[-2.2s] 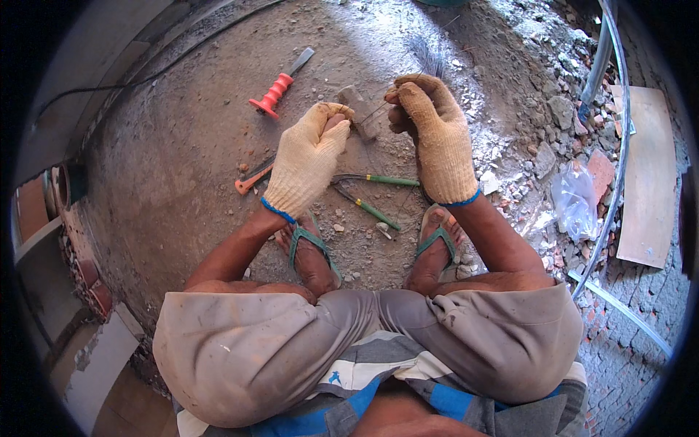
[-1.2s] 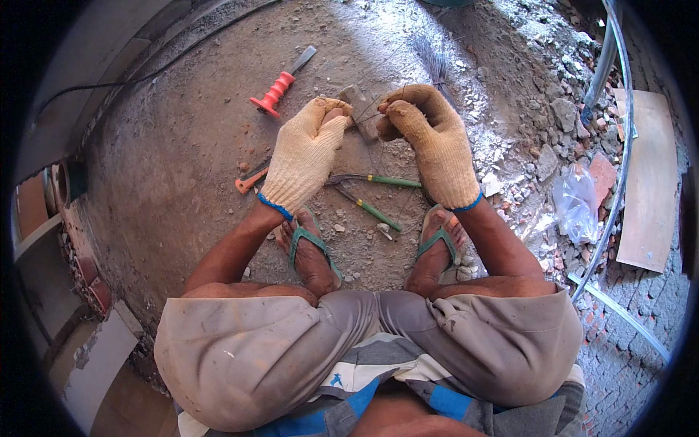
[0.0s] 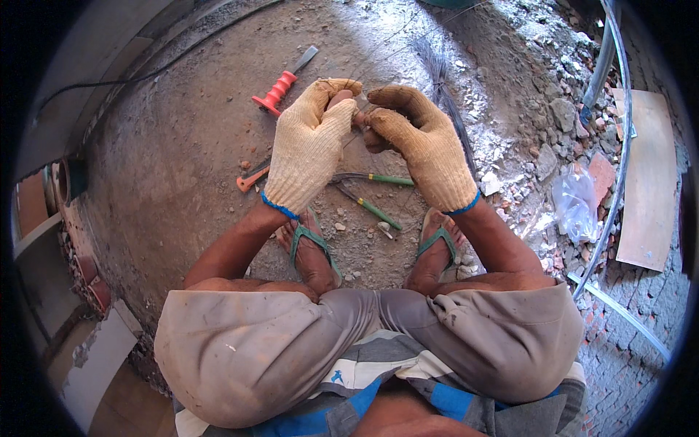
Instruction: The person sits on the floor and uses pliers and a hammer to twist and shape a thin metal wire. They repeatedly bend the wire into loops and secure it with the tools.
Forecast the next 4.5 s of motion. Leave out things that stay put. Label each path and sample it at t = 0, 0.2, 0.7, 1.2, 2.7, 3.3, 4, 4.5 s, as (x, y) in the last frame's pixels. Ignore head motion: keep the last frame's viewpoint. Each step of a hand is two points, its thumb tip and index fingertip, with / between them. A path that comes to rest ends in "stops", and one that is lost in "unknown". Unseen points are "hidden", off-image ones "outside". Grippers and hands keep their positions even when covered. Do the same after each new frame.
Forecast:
thin metal wire strands: (366, 74) (369, 74) (380, 75) (398, 84) (394, 97) (315, 142) (251, 129) (239, 92)
left hand: (350, 99)/(357, 94) (354, 101)/(359, 93) (354, 107)/(356, 103) (348, 120)/(347, 112) (353, 120)/(352, 93) (335, 43)/(359, 51) (107, 31)/(126, 9) (99, 68)/(104, 66)
right hand: (376, 114)/(369, 101) (380, 112)/(368, 101) (387, 108)/(373, 103) (463, 69)/(454, 60) (470, 63)/(458, 52) (363, 83)/(346, 60) (342, 206)/(349, 204) (388, 156)/(381, 153)

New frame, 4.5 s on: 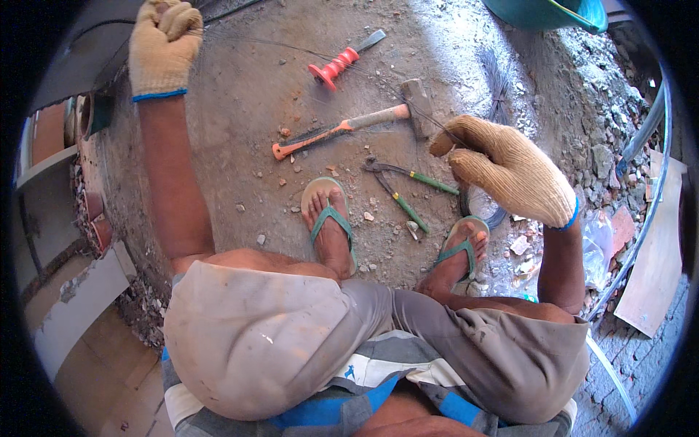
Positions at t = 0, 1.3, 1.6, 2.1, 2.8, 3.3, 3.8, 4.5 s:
thin metal wire strands: (311, 54) hidden hidden (360, 91) (330, 122) (327, 120) (397, 152) (431, 98)
left hand: outside (255, 14)/(267, 13) outside outside/(334, 1) (181, 7)/(198, 1) (222, 51)/(233, 50) (326, 87)/(338, 89) (378, 110)/(384, 104)
right hand: (452, 161)/(442, 155) (500, 187)/(497, 133) (562, 206)/(459, 92) (407, 131)/(379, 141) (471, 222)/(462, 224) (488, 195)/(492, 189) (498, 214)/(496, 185) (426, 110)/(405, 117)

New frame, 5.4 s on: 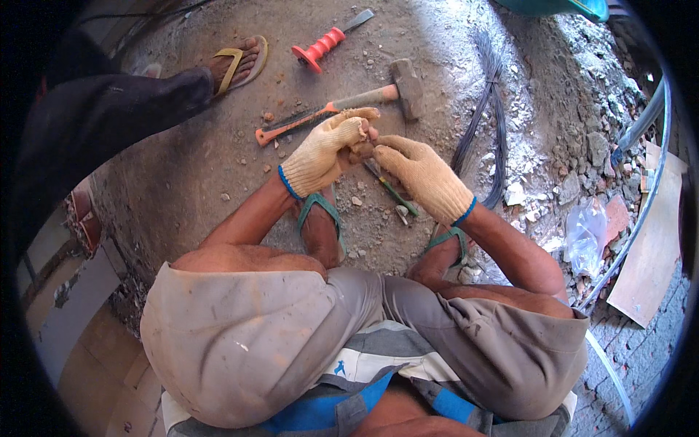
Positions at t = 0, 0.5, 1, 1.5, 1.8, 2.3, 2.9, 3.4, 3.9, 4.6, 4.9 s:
thin metal wire strands: (374, 144) (373, 136) (390, 109) (370, 150) (365, 192) (349, 168) (321, 100) (345, 99) (373, 120) (392, 128) (375, 108)
sledgehammer with orange and black handle: (339, 106) (339, 106) (339, 108) (349, 136) (356, 129) (341, 95) (315, 58) (344, 59) (367, 68) (383, 72) (369, 56)
left hand: (360, 125)/(374, 116) (366, 122)/(366, 103) (332, 121)/(324, 98) (370, 131)/(367, 143) (376, 96)/(393, 118) (347, 61)/(404, 75) (324, 42)/(351, 39) (357, 52)/(389, 55) (367, 52)/(395, 64) (379, 50)/(413, 72) (374, 62)/(393, 67)
right hand: (380, 153)/(376, 150) (387, 147)/(382, 133) (407, 127)/(402, 116) (390, 158)/(382, 147) (385, 205)/(366, 187) (382, 189)/(361, 167) (360, 136)/(340, 111) (379, 124)/(359, 95) (414, 144)/(396, 121) (443, 155)/(416, 130) (422, 136)/(392, 95)

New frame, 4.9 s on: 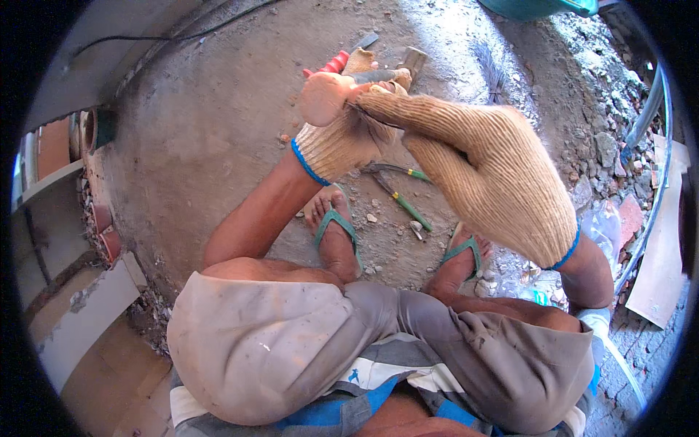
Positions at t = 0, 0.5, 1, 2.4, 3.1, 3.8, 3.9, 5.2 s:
thin metal wire strands: (374, 127) (368, 109) (385, 109) (453, 61) (474, 37) (507, 113) (504, 121) (485, 89)
sledgehammer with orange and black handle: (371, 78) (373, 69) (380, 75) (442, 89) (448, 81) (481, 81) (488, 94) (449, 74)
left hand: (378, 83)/(397, 86) (404, 114)/(411, 88) (412, 113)/(419, 90) (408, 85)/(424, 80) (460, 35)/(449, 50) (459, 45)/(471, 60) (463, 48)/(477, 63) (458, 13)/(468, 42)
right hand: (418, 150)/(389, 114) (417, 129)/(381, 88) (419, 118)/(396, 94) (429, 125)/(459, 69) (450, 55)/outside (501, 136)/(482, 130) (499, 128)/(478, 124) (483, 101)/(454, 120)

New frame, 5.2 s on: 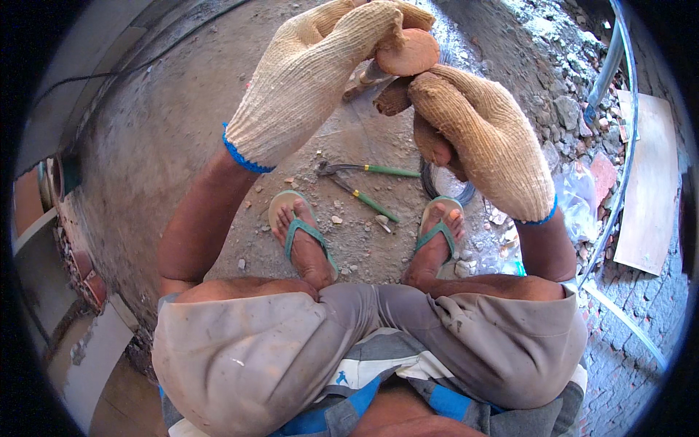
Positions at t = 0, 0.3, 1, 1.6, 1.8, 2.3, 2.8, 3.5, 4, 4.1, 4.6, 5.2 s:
thin metal wire strands: (421, 74) (417, 85) (392, 110) (368, 167) (338, 210) (302, 191) (353, 73) (370, 56) (330, 23) (266, 111) (243, 109) (362, 21)
sledgehammer with orange and black handle: (382, 66) (379, 71) (377, 83) (357, 134) (340, 112) (327, 130) (342, 107) (351, 99) (341, 84) (336, 71) (317, 44) (363, 79)
left hand: (381, 1)/(400, 28) outside/(396, 8) (362, 22)/(390, 40) (332, 72)/(366, 91) (270, 75)/(326, 81) (278, 75)/(334, 80) (312, 130)/(370, 88) (374, 148)/(375, 87) (311, 89)/(340, 48) (288, 70)/(330, 36) (261, 2)/outside (340, 54)/(352, 32)
right hand: (417, 87)/(393, 112) (430, 90)/(397, 126) (395, 126)/(369, 142) (371, 185)/(353, 176) (357, 216)/(338, 197) (341, 220)/(316, 197) (341, 176)/(325, 161) (422, 70)/(395, 25) (395, 24)/(379, 5) (393, 8)/outside outside (360, 63)/(354, 67)

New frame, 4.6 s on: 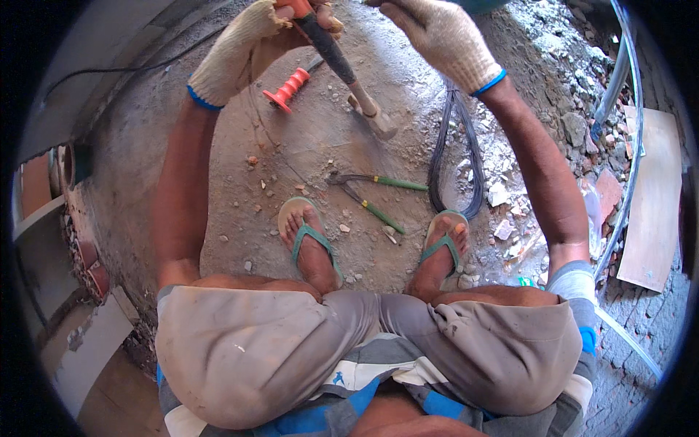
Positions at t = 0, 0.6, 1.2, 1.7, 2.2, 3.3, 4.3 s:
thin metal wire strands: (260, 115) (377, 37) (391, 19) (341, 42) (351, 86) (360, 89) (362, 69)
sledgehammer with orange and black handle: (333, 57) (376, 92) (383, 83) (389, 79) (388, 86) (391, 90) (397, 88)
left hand: (282, 14)/(311, 7) (355, 68)/(366, 47) (339, 22)/(345, 31) (345, 90)/(354, 92) (366, 125)/(374, 130) (366, 117)/(379, 121) (378, 139)/(381, 135)
right hand: (385, 11)/(380, 2) (373, 77)/(367, 81) (393, 61)/(380, 69) (395, 59)/(386, 68) (397, 62)/(386, 72) (401, 87)/(391, 83) (406, 105)/(397, 100)

